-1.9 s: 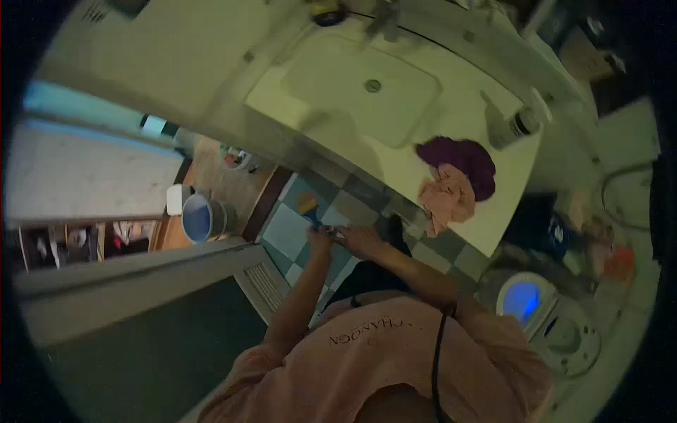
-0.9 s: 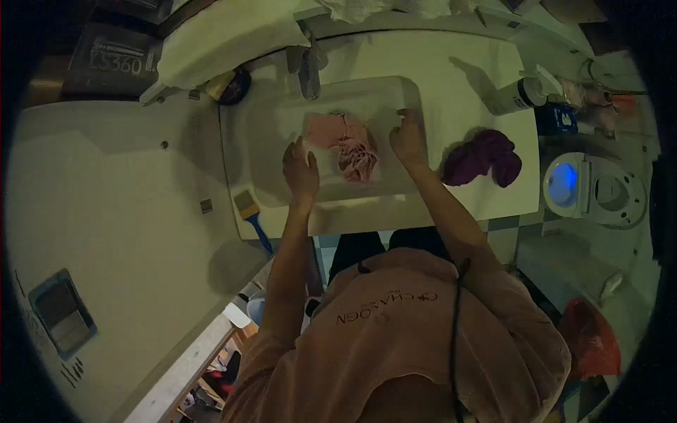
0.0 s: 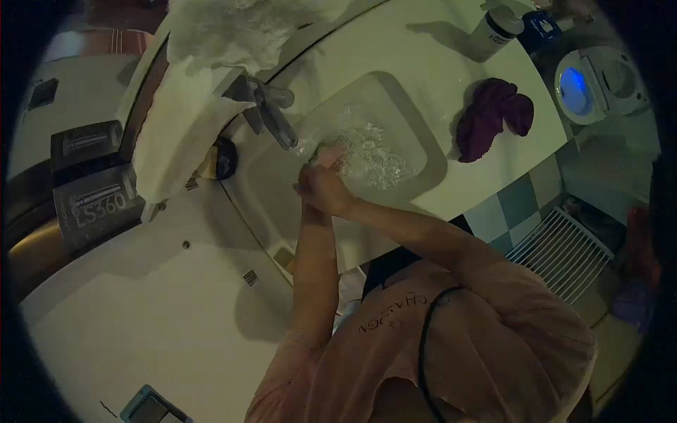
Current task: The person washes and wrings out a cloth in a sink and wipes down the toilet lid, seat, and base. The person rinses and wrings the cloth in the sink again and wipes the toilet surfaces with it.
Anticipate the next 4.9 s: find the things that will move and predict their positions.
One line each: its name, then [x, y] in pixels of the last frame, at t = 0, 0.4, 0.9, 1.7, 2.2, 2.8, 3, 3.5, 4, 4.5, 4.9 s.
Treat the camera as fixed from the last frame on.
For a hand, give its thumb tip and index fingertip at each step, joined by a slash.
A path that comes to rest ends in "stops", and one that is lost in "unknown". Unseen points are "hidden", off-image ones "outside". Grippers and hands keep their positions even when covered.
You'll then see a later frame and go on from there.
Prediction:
pink cloth: [329, 160] [334, 163] [332, 152] [360, 177] [342, 133] [330, 156] [340, 149] [356, 181] [344, 183] [359, 181] [338, 200]
left hand: [314, 150]/[329, 152] [324, 160]/[312, 157] [317, 150]/[330, 140] [337, 162]/[331, 150] [325, 151]/[326, 145] [326, 188]/[323, 181] [347, 195]/[344, 184] [359, 197]/[349, 171] [337, 180]/[331, 165] [325, 180]/[345, 181] [315, 187]/[336, 179]
right hand: [304, 182]/[308, 175] [353, 148]/[350, 134] [308, 172]/[314, 167] [354, 144]/[353, 137] [299, 123]/[289, 121] [374, 160]/[366, 157] [365, 166]/[353, 154] [376, 176]/[371, 167] [359, 177]/[357, 159] [346, 187]/[341, 171] [325, 179]/[325, 176]

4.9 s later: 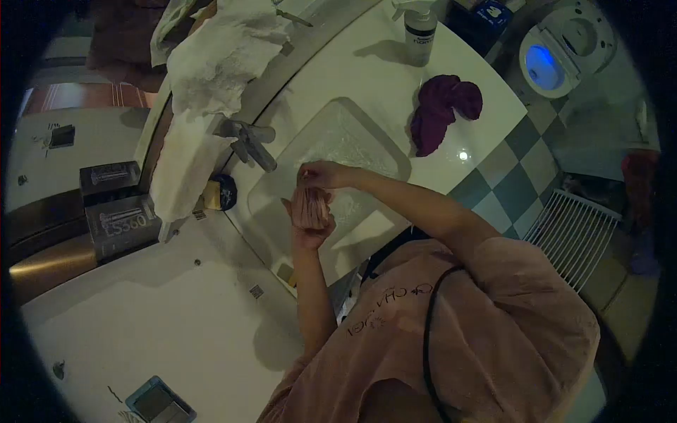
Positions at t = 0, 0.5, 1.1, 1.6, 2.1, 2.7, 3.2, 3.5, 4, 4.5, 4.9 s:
pink cloth: [311, 206] [307, 201] [315, 187] [399, 174] [596, 219] [613, 148] hidden hidden hidden [572, 2] [586, 61]
left hand: [296, 202]/[314, 193] [289, 204]/[301, 191] [330, 186]/[330, 183] [426, 178]/[413, 167] [590, 210]/[591, 200] [615, 129]/[612, 135] unknown
right hand: [301, 192]/[303, 191] [288, 174]/[282, 185] [306, 185]/[313, 178] [421, 178]/[425, 167] [603, 222]/[603, 212] [625, 149]/[615, 147] unknown

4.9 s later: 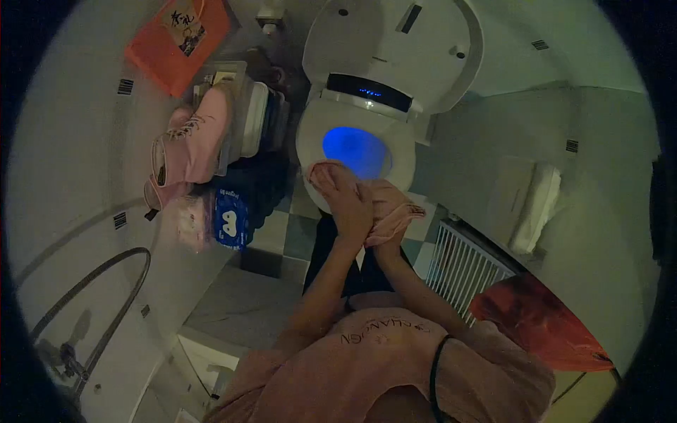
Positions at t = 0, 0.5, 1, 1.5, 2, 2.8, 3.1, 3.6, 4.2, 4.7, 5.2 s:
pink cloth: [379, 206] [363, 194] [456, 188] [301, 157] [391, 131] [399, 99] [349, 25] [342, 60] outside [401, 63] [378, 34]
white toilet seat: [354, 153] [354, 153] [351, 163] [353, 162] [352, 166] stops
left hand: [358, 182]/[331, 164] [332, 175]/[310, 163] [309, 177]/[325, 169] [309, 201]/[322, 187] [302, 190]/[323, 181] stops
right hand: [373, 212]/[384, 198] [366, 214]/[377, 193] [456, 207]/[452, 197] [296, 167]/[288, 149] [397, 133]/[399, 122] [412, 110]/[409, 101] [338, 49]/[348, 34] [355, 70]/[343, 61] [442, 17]/outside [403, 70]/[406, 56] [384, 54]/[375, 40]

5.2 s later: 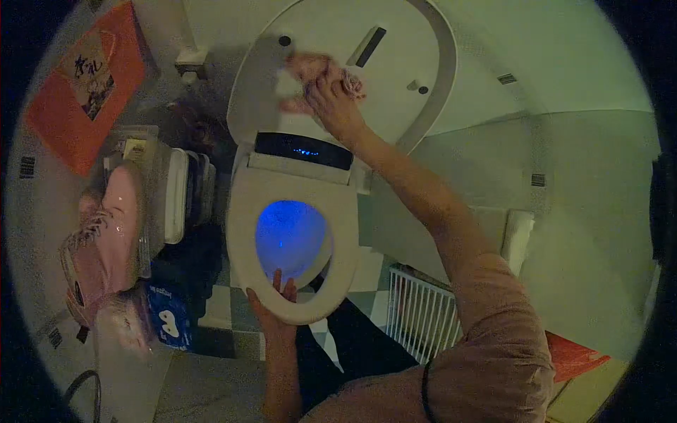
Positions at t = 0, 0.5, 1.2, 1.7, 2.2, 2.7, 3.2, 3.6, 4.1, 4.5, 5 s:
pink cloth: [317, 80] [417, 84] [353, 153] [267, 148] [269, 169] [370, 200] [341, 164] [259, 152] [240, 261] [337, 238] [316, 183]
left hand: [245, 291]/[260, 275] [245, 290]/[261, 275] [247, 290]/[261, 276] [246, 292]/[259, 281] [246, 291]/[257, 280] [247, 293]/[258, 281] [246, 293]/[263, 281] [248, 295]/[262, 283] [243, 314]/[255, 293] [242, 307]/[256, 286] [247, 297]/[257, 283]
right hand: [324, 105]/[313, 88] [439, 121]/[426, 92] [363, 167]/[358, 151] [280, 159]/[275, 145] [269, 182]/[264, 171] [361, 194]/[365, 183] [324, 164]/[331, 151] [247, 160]/[244, 151] [246, 283]/[237, 277] [340, 247]/[337, 236] [316, 201]/[307, 192]

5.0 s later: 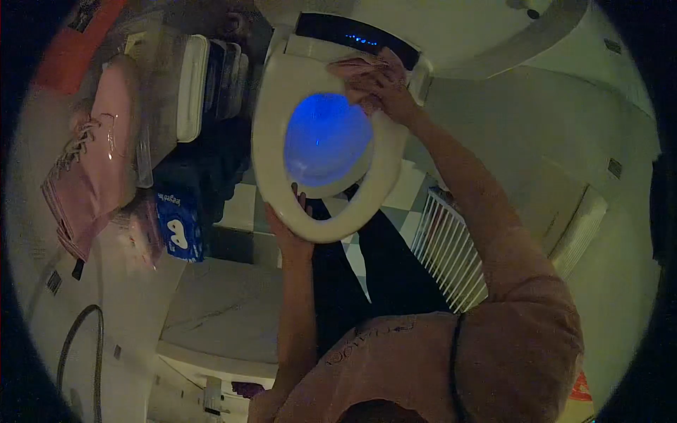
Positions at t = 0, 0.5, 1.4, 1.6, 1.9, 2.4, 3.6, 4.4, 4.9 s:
pink cloth: [368, 76] [341, 233] outside outside [281, 53] [451, 91] [333, 78] [384, 87] [417, 97]
white toilet seat: [330, 151] [329, 150] [388, 1] [395, 6] stops
left hand: [265, 205]/[281, 187] [266, 196]/[278, 180] [316, 132]/[286, 112] [302, 226]/[293, 219] [303, 263]/[302, 258] [287, 263]/[290, 256] [286, 202]/[287, 193] [270, 184]/[272, 176] [272, 187]/[275, 179]
right hand: [365, 97]/[356, 84] [328, 262]/[326, 246] outside [299, 7]/outside [285, 66]/[264, 56] [450, 104]/[453, 88] [341, 90]/[326, 84] [376, 96]/[378, 84] [419, 103]/[433, 91]

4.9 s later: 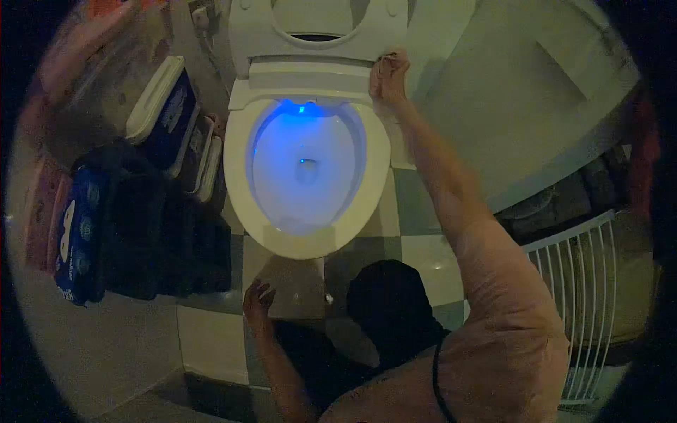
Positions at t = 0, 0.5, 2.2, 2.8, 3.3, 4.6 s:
pink cloth: [388, 72] [394, 125] [232, 286] [331, 70] [228, 93] [275, 104]
left hand: [253, 287]/[258, 281] [256, 280]/[260, 275] [191, 324]/[190, 300] [347, 81]/[356, 74] [224, 82]/[217, 67] [279, 115]/[281, 105]
right hand: [391, 69]/[398, 61] [373, 126]/[375, 106] [195, 291]/[198, 280] [406, 193]/[407, 158] [433, 176]/[429, 157] [426, 209]/[422, 180]

